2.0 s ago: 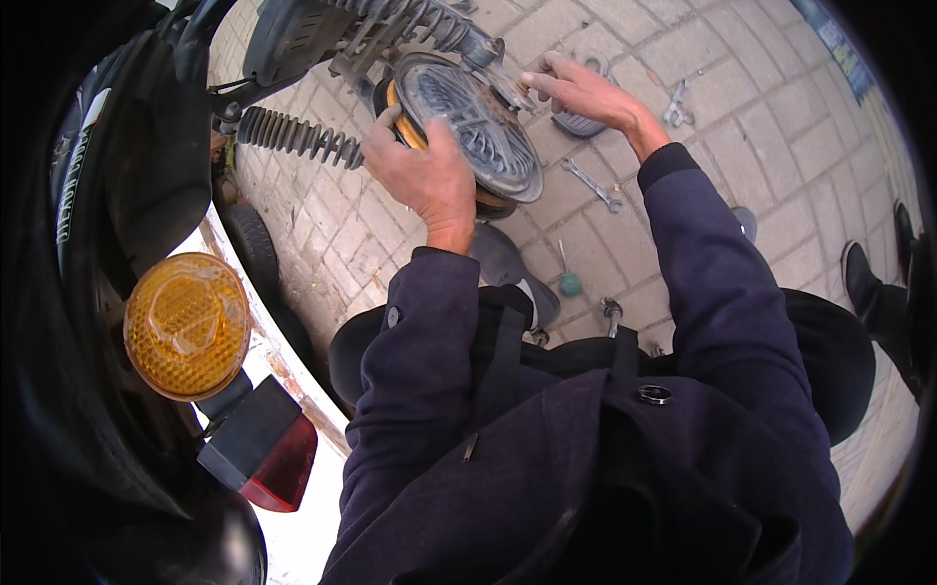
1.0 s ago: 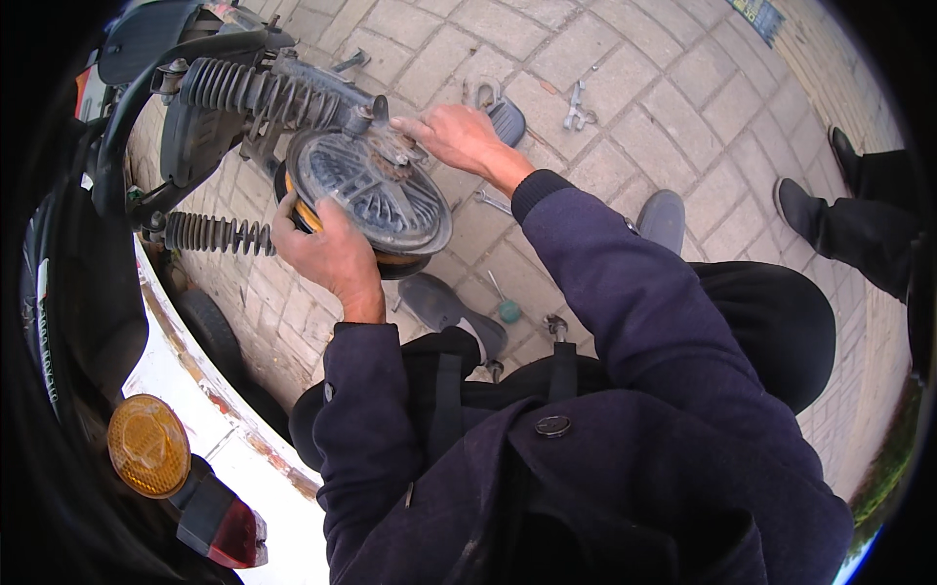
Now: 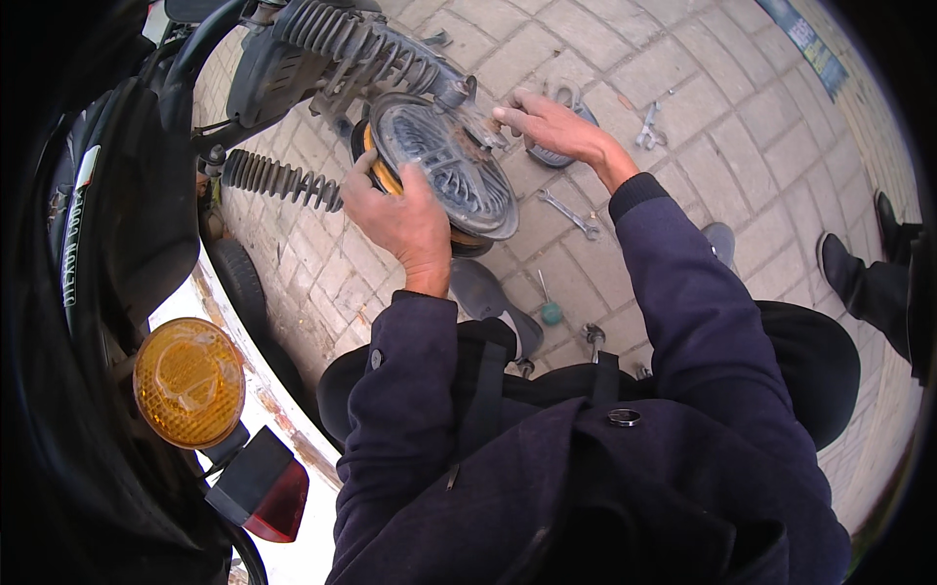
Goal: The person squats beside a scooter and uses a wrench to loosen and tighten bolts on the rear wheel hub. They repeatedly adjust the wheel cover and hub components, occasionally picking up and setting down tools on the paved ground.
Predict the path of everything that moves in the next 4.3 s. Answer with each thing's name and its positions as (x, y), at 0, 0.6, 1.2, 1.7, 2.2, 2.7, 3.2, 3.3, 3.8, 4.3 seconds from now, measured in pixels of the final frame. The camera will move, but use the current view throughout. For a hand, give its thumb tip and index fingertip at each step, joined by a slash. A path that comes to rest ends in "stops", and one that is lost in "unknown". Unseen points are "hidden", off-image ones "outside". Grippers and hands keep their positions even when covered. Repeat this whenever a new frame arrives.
right hand: (495, 101)/(514, 122) (495, 120)/(523, 120) (499, 100)/(517, 133) (493, 101)/(509, 124) (494, 114)/(522, 126) (497, 112)/(527, 121) (496, 97)/(509, 127) (489, 105)/(506, 119) (486, 112)/(518, 125) (495, 106)/(524, 122)

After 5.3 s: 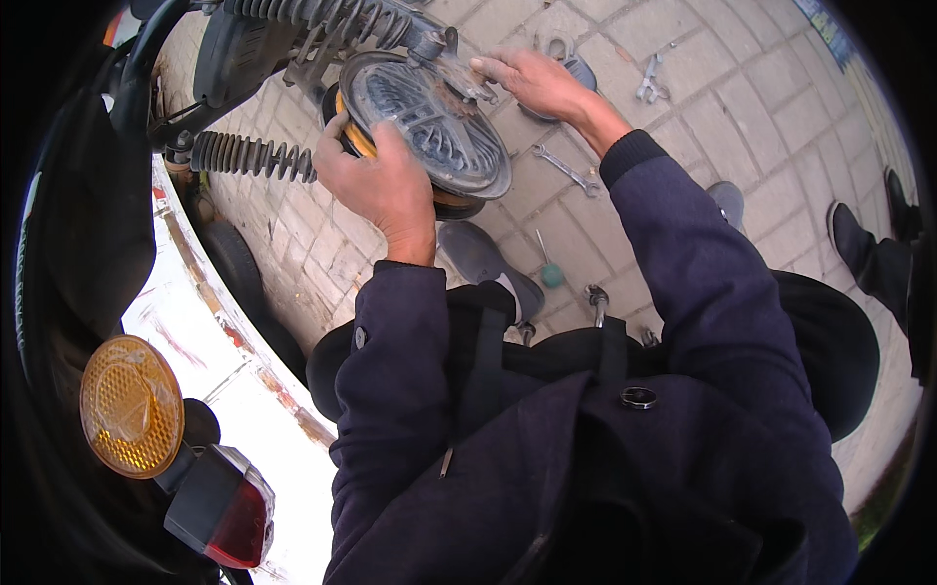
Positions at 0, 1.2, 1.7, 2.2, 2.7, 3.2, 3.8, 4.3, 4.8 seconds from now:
left hand: (382, 124)/(345, 118) (286, 332)/(276, 307) (515, 357)/(508, 361) (502, 372)/(501, 375) (506, 345)/(495, 345) (377, 295)/(370, 288) (355, 200)/(345, 185) (389, 136)/(326, 138) (398, 156)/(327, 143)
right hand: (472, 64)/(493, 75) (526, 198)/(535, 185) (592, 205)/(593, 197) (608, 199)/(612, 193) (593, 212)/(598, 205) (615, 182)/(625, 161) (733, 44)/(736, 38) outside outside

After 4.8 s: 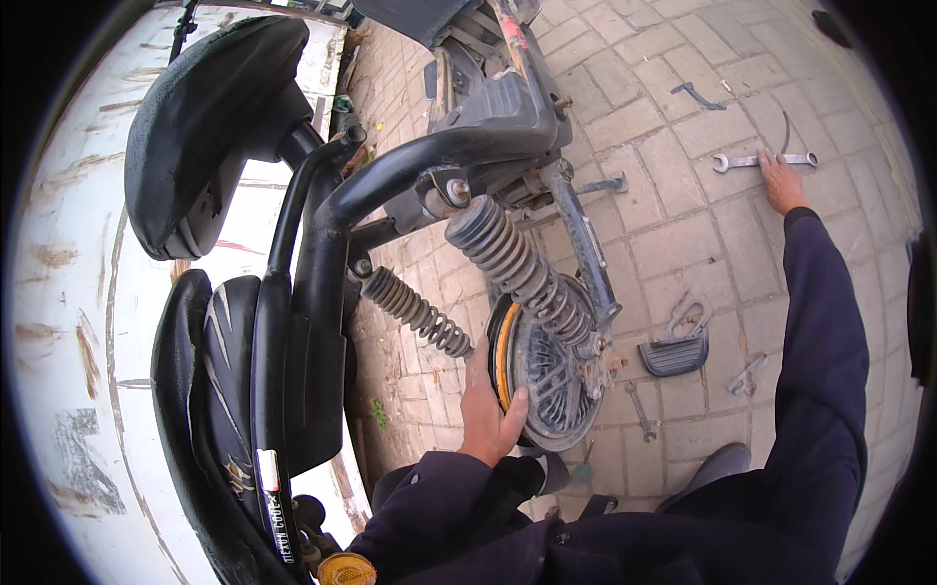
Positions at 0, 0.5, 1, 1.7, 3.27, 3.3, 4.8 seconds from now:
large combination wrench: (764, 161) (749, 200) (715, 314) (637, 392) (646, 429) (649, 425) (647, 367)
rusty axle nut: (613, 363) (613, 363) (613, 363) (624, 339) (613, 370) (613, 370) (634, 326)
left hand: (525, 391)/(481, 340) (523, 386)/(492, 339) (531, 361)/(501, 322) (537, 355)/(507, 316) (539, 360)/(509, 324) stops
right hand: (775, 178)/(763, 149) (754, 208)/(754, 204) (717, 304)/(732, 313) (650, 390)/(654, 395) (644, 438)/(650, 424) (653, 434)/(662, 425) (648, 371)/(659, 373)

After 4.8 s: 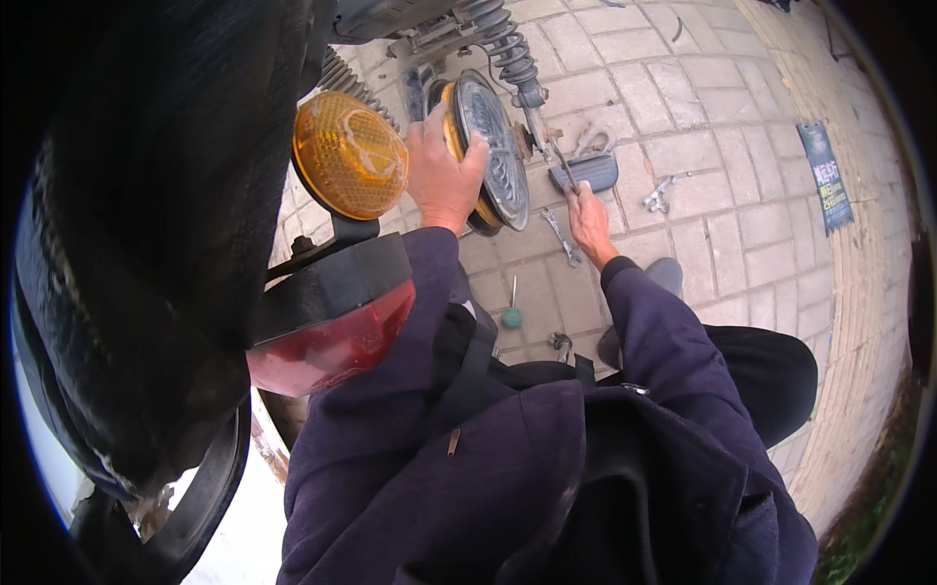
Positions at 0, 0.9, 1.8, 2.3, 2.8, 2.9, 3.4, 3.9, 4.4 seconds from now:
large combination wrench: (568, 175) (567, 209) (584, 190) (566, 183) (555, 182) (557, 186) (533, 178) (578, 188) (575, 196)
right hand: (565, 189)/(575, 195) (550, 207)/(558, 230) (600, 231)/(600, 231) (577, 214)/(580, 205) (561, 210)/(567, 198) (561, 218)/(568, 210) (526, 162)/(522, 170) (561, 180)/(564, 185) (586, 246)/(590, 243)

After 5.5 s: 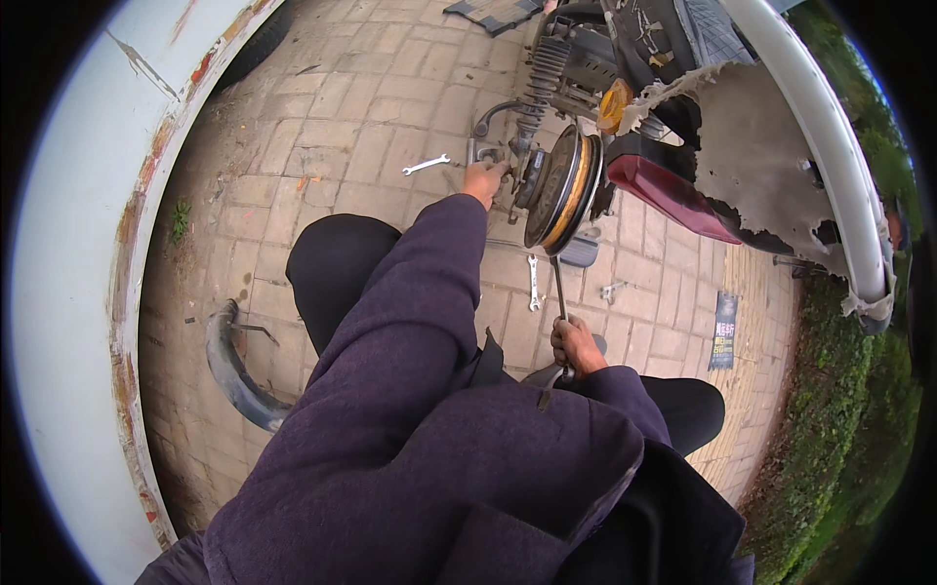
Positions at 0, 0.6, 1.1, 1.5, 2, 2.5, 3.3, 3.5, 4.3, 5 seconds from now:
large combination wrench: (562, 306) (530, 282) (552, 307) (539, 307) (539, 310) (538, 310) (520, 211) (516, 207) (512, 231) (512, 308)
rusty axle nut: (507, 170) (510, 173) (510, 171) (509, 173) (509, 171) (508, 175) (506, 178) (512, 177) (525, 185) (519, 177)
right hand: (556, 326)/(559, 329) (532, 301)/(539, 307) (554, 326)/(558, 328) (540, 325)/(547, 330) (541, 326)/(544, 333) (540, 328)/(539, 335) (516, 214)/(514, 224) (509, 210)/(508, 219) (494, 245)/(493, 255) (517, 324)/(522, 341)

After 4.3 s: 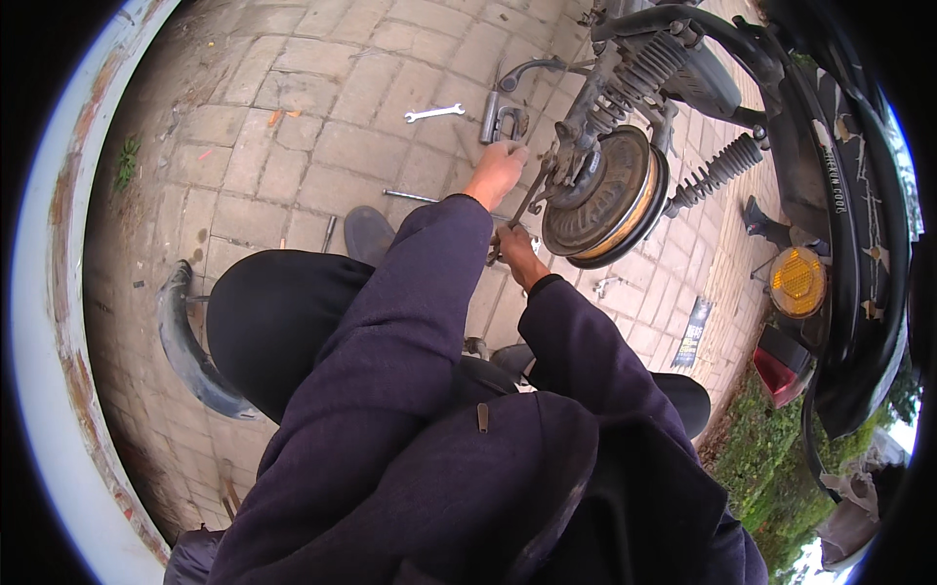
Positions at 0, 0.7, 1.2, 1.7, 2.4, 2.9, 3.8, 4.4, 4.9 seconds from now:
large combination wrench: (521, 211) (506, 292) (490, 304) stops
left hand: (528, 146)/(529, 152) (551, 141)/(547, 157) (550, 138)/(541, 152) (538, 148)/(530, 151) (521, 141)/(506, 150) (498, 142)/(486, 147) (498, 139)/(487, 141) (537, 143)/(530, 143) (545, 142)/(531, 154)
right hand: (499, 223)/(495, 232) (508, 310)/(510, 327) (544, 274)/(537, 277) (548, 280)/(544, 283) (555, 305)/(560, 295) (577, 314)/(585, 302) (571, 332)/(581, 317) stops

